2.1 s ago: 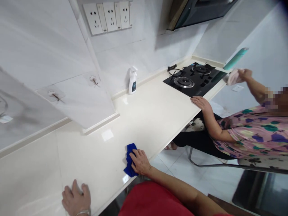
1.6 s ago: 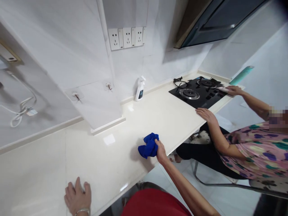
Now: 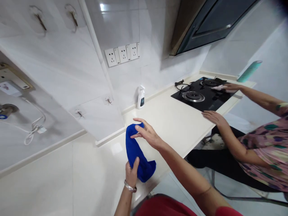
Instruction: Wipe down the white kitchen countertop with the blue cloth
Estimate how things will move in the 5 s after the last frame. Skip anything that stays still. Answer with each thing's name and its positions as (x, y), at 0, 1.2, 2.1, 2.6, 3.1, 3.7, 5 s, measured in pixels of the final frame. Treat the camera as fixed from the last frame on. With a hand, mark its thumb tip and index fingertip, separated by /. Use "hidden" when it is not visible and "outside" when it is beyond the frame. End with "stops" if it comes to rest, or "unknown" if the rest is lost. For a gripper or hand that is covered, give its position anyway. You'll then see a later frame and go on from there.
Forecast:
blue cloth: (136, 152) (130, 144) (130, 168) (122, 155) (125, 145) (132, 159) (118, 154)
left hand: (138, 157)/(140, 157) (110, 145)/(108, 148) (120, 181)/(119, 178) (100, 155)/(100, 149) (110, 168)/(110, 162) (104, 172)/(98, 167) (100, 167)/(96, 163)
right hand: (137, 127)/(134, 122) (141, 126)/(142, 128) (143, 159)/(141, 154) (139, 140)/(132, 134) (148, 145)/(142, 144) (125, 165)/(121, 154) (107, 164)/(106, 153)

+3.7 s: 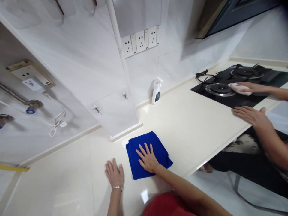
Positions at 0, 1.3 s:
blue cloth: (147, 155) (132, 149)
left hand: (119, 165)/(113, 160) (116, 160)/(111, 156)
right hand: (140, 160)/(136, 150) (122, 158)/(120, 147)

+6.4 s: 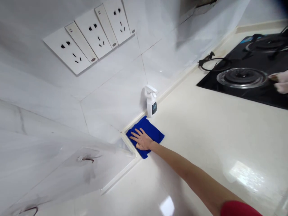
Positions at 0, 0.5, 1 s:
blue cloth: (145, 136) (146, 137) (159, 157)
right hand: (136, 145)/(130, 138) (137, 145)/(132, 139) (149, 167)/(143, 154)

